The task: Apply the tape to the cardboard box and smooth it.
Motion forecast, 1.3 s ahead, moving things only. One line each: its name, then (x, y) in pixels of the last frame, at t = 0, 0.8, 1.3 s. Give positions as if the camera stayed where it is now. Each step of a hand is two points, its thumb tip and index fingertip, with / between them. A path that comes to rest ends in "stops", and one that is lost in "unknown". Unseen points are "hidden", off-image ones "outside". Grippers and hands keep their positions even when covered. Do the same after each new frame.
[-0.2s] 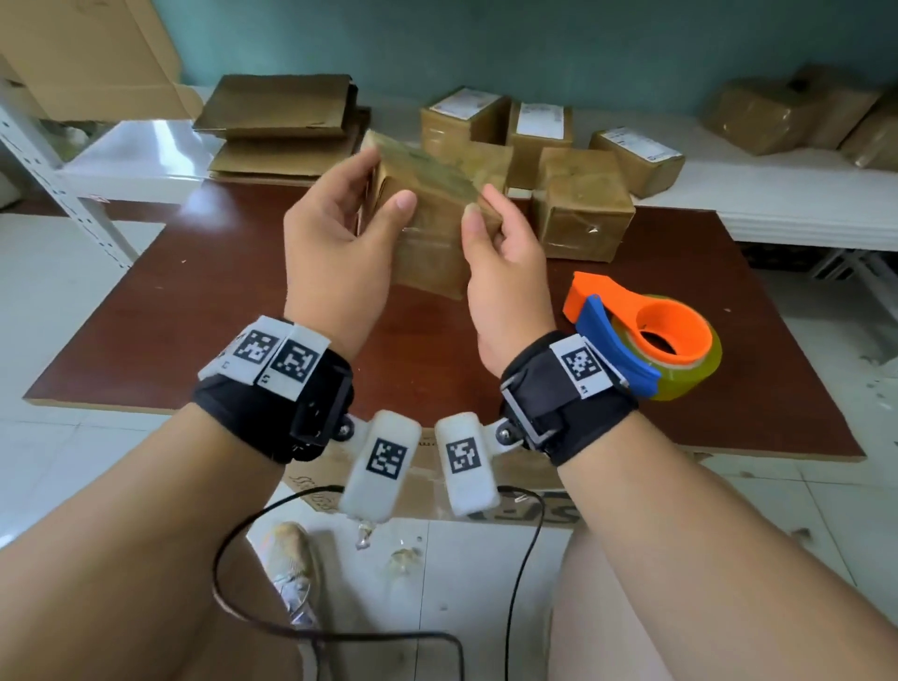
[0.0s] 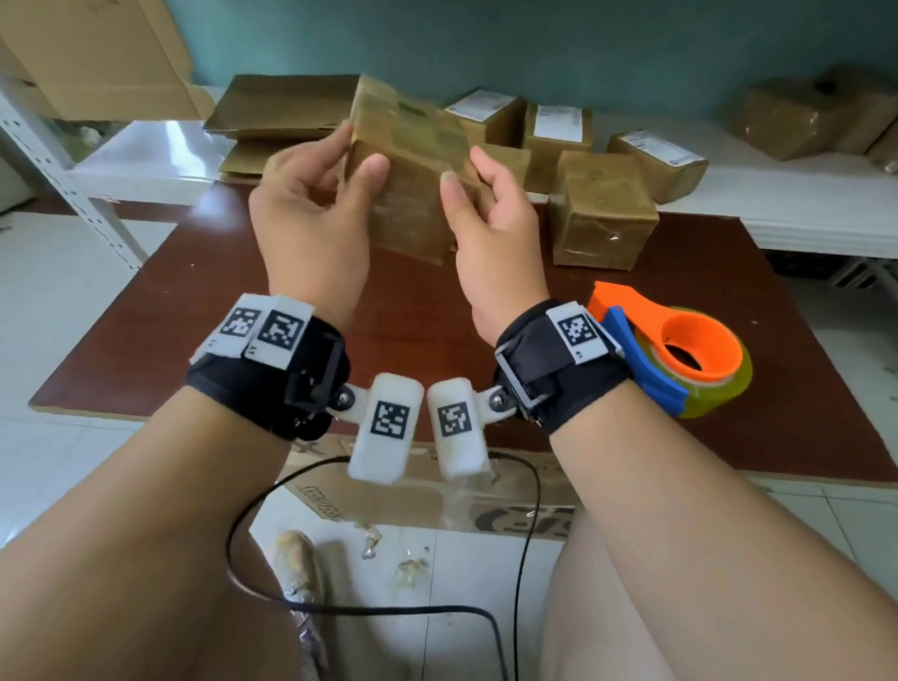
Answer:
taped brown cardboard box: (407, 168) (348, 152) (364, 178)
left hand: (371, 152)/(351, 132) (288, 161)/(312, 164) (312, 173)/(335, 186)
right hand: (445, 182)/(471, 154) (371, 164)/(365, 148) (383, 183)/(378, 167)

